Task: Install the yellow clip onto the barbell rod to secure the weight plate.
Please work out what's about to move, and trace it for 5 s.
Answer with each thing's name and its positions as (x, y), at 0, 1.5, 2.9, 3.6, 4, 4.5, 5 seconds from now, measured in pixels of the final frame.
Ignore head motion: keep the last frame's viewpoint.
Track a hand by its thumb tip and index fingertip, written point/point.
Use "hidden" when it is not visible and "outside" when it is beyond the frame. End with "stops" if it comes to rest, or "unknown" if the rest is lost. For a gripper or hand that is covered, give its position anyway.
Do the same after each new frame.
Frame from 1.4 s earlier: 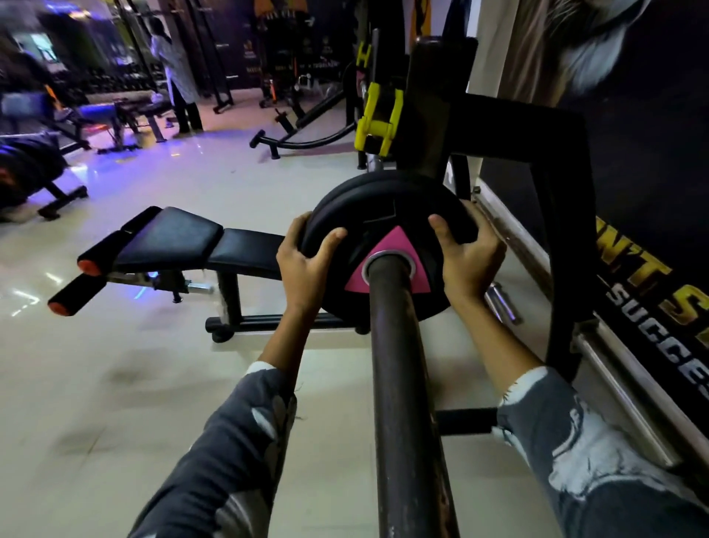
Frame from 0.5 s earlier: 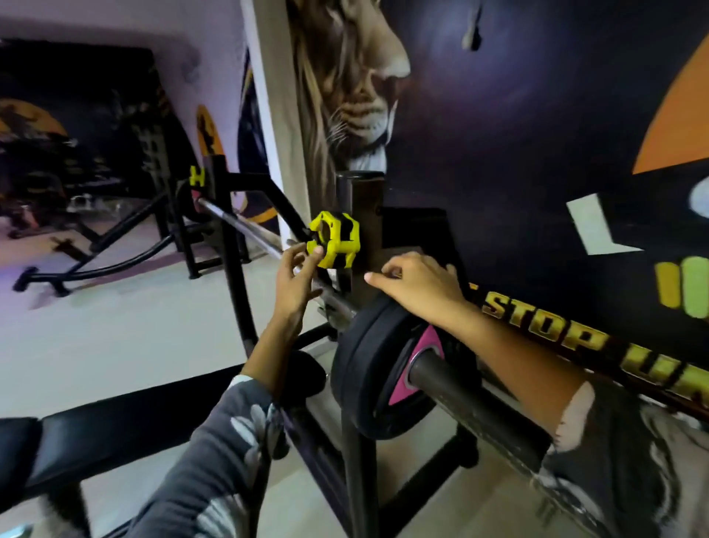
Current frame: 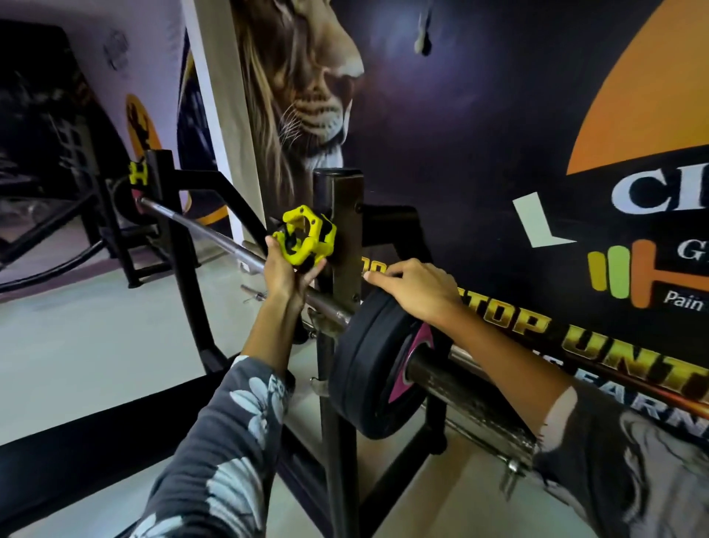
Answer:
yellow barbell clip: (305, 236) outside (550, 438) (441, 374) (444, 369) (425, 369) (422, 362)
left hand: (272, 237)/(293, 230) outside (590, 472)/(534, 463) (467, 317)/(439, 371) (435, 347)/(414, 377) (416, 376)/(427, 397) (485, 402)/(456, 383)
right hand: (364, 269)/(378, 288) outside (580, 436)/(543, 404) (455, 362)/(436, 359) (467, 350)/(464, 288) (451, 363)/(437, 277) (503, 378)/(488, 316)

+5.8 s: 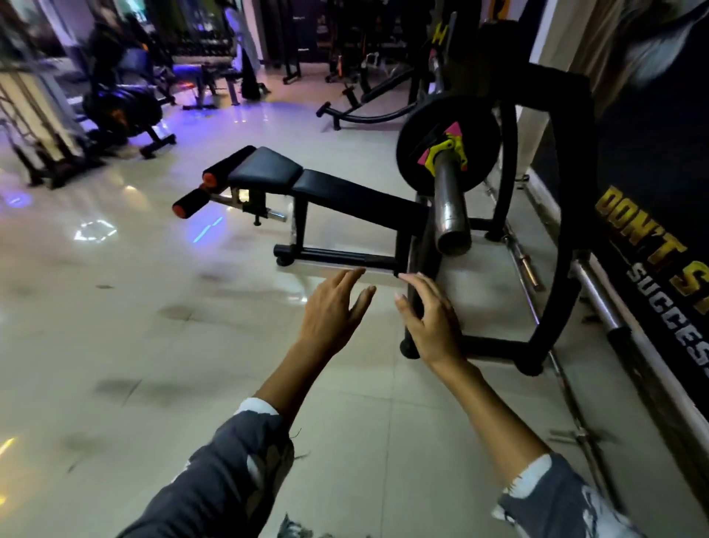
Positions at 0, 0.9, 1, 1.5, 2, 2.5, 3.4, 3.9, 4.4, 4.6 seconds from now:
left hand: (371, 289)/(362, 270) (84, 301)/(83, 309) (92, 287)/(90, 294) (90, 211)/(88, 218) (78, 168)/(77, 175) (120, 135)/(118, 139) (220, 103)/(220, 106) (283, 92)/(283, 95) (339, 83)/(339, 85) (362, 77)/(362, 80)
right hand: (395, 292)/(398, 276) (105, 296)/(113, 302) (110, 280)/(118, 286) (107, 212)/(112, 218) (89, 170)/(93, 176) (128, 136)/(132, 142) (223, 106)/(224, 110) (282, 95)/(281, 97) (333, 88)/(333, 92) (357, 85)/(358, 89)

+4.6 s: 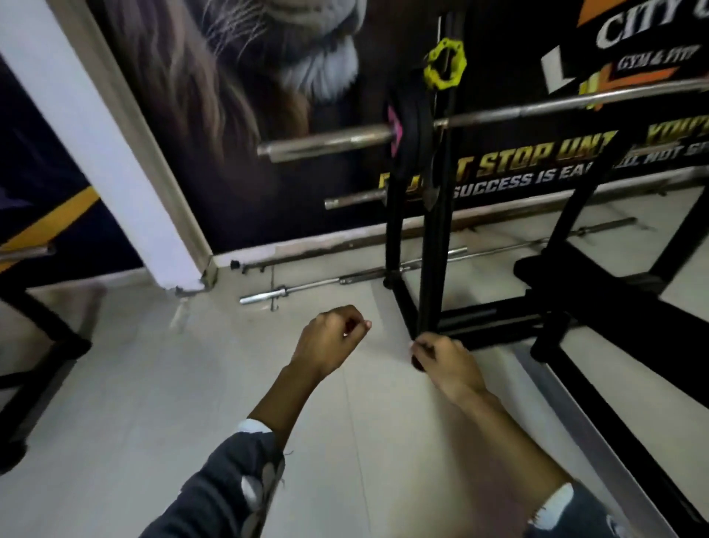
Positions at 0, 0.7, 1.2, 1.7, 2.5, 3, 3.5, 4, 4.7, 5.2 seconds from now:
yellow barbell clip: (444, 64) (444, 64) (446, 64) (486, 117) (371, 197) (244, 187) (240, 150) (292, 144) (374, 127) (375, 127)
left hand: (367, 322)/(362, 329) (415, 84)/(409, 74) (409, 79)/(409, 71) (453, 121)/(451, 124) (370, 195)/(378, 189) (242, 192)/(254, 182) (239, 154)/(250, 145) (295, 145)/(306, 136) (377, 128)/(387, 121) (373, 120)/(400, 87)
right hand: (411, 343)/(410, 347) (448, 106)/(443, 107) (458, 63)/(451, 66) (500, 124)/(490, 122) (381, 203)/(401, 201) (250, 197)/(266, 189) (241, 160)/(260, 155) (289, 158)/(304, 157) (381, 129)/(378, 140) (388, 127)/(391, 141)

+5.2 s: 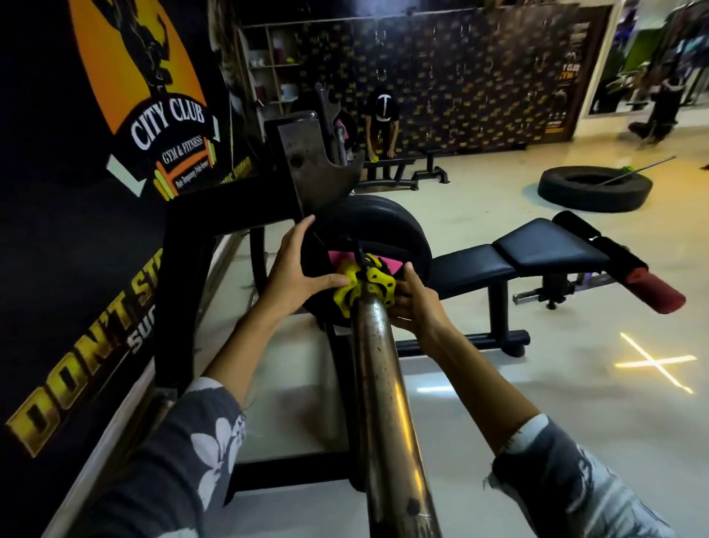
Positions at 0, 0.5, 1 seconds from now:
right hand: (406, 264)/(380, 284) (362, 233)/(374, 269) (391, 259)/(380, 288)

